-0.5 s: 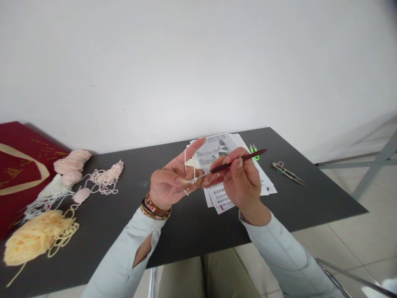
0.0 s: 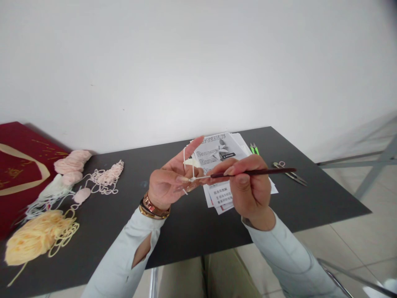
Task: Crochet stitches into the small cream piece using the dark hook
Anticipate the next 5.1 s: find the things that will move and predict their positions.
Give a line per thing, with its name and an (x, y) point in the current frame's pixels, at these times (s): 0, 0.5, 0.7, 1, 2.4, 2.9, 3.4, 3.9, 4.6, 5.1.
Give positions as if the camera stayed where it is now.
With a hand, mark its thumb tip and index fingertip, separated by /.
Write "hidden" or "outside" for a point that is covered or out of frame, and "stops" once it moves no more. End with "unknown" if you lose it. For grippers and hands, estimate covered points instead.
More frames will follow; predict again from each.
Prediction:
dark red crochet hook: (245, 174) (239, 202) (215, 203) (206, 194) (234, 162) (224, 160) (217, 188) (227, 169) (234, 165) (220, 161)
small cream crochet piece with yarn: (191, 180) (190, 174) (188, 169) (186, 166) (191, 171) (199, 166) (196, 164) (187, 169) (185, 172) (193, 171)
left hand: (189, 180)/(203, 138) (188, 176)/(196, 133) (187, 171)/(186, 127) (188, 168)/(166, 120) (190, 171)/(181, 126) (202, 170)/(187, 131) (196, 165)/(185, 134) (186, 171)/(192, 134) (183, 174)/(191, 135) (196, 173)/(193, 138)
right hand: (239, 174)/(232, 173) (220, 200)/(210, 195) (205, 202)/(198, 204) (205, 202)/(192, 202) (241, 156)/(232, 159) (226, 155)/(219, 154) (211, 186)/(203, 178) (226, 170)/(222, 163) (237, 165)/(232, 162) (225, 154)/(220, 156)

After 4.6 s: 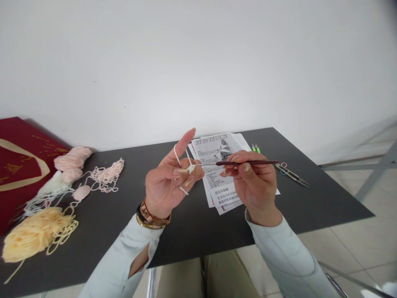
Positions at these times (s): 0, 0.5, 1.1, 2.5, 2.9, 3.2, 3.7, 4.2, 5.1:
dark red crochet hook: (239, 163) (224, 159) (223, 179) (239, 166) (239, 165) (229, 158) (223, 158) (219, 161) (221, 159)
small cream crochet piece with yarn: (189, 170) (197, 168) (199, 165) (186, 173) (188, 176) (193, 171) (201, 170) (197, 171) (202, 166)
left hand: (187, 172)/(196, 132) (200, 171)/(197, 135) (202, 164)/(194, 135) (183, 176)/(204, 142) (183, 178)/(205, 147) (197, 173)/(205, 148) (203, 174)/(213, 149) (196, 172)/(205, 160) (201, 169)/(206, 149)
right hand: (242, 163)/(237, 160) (229, 152)/(224, 154) (219, 179)/(212, 171) (243, 167)/(238, 166) (247, 162)/(240, 164) (235, 153)/(229, 154) (229, 152)/(222, 154) (223, 153)/(218, 158) (228, 154)/(221, 155)

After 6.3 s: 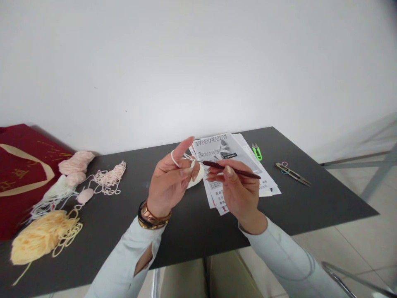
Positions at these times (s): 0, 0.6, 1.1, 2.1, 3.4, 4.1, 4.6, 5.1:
dark red crochet hook: (223, 168) (223, 162) (228, 166) (223, 170) (235, 171) (236, 171) (246, 175) (238, 173)
small cream crochet piece with yarn: (192, 166) (202, 166) (200, 166) (190, 184) (191, 189) stops
left hand: (192, 170)/(193, 140) (203, 170)/(191, 140) (204, 170)/(189, 137) (186, 184)/(210, 154) (185, 190)/(214, 160) (182, 187)/(210, 158) (186, 186)/(211, 160) (183, 186)/(209, 156)
right hand: (226, 169)/(222, 163) (228, 155)/(222, 156) (225, 165)/(223, 160) (230, 163)/(220, 167) (241, 167)/(234, 169) (243, 166)/(236, 168) (247, 174)/(238, 173) (245, 169)/(237, 169)

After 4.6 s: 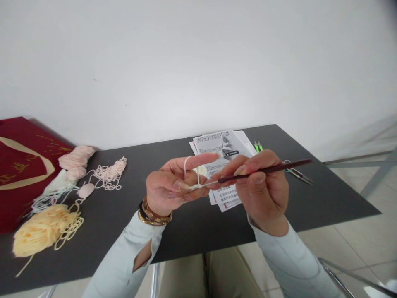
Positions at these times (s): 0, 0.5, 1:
dark red crochet hook: (253, 174) (244, 172) (248, 177)
small cream crochet piece with yarn: (192, 187) (192, 186) (190, 179)
left hand: (188, 184)/(215, 157) (186, 184)/(213, 153) (185, 178)/(208, 151)
right hand: (255, 173)/(244, 172) (252, 167)/(244, 167) (245, 175)/(239, 171)

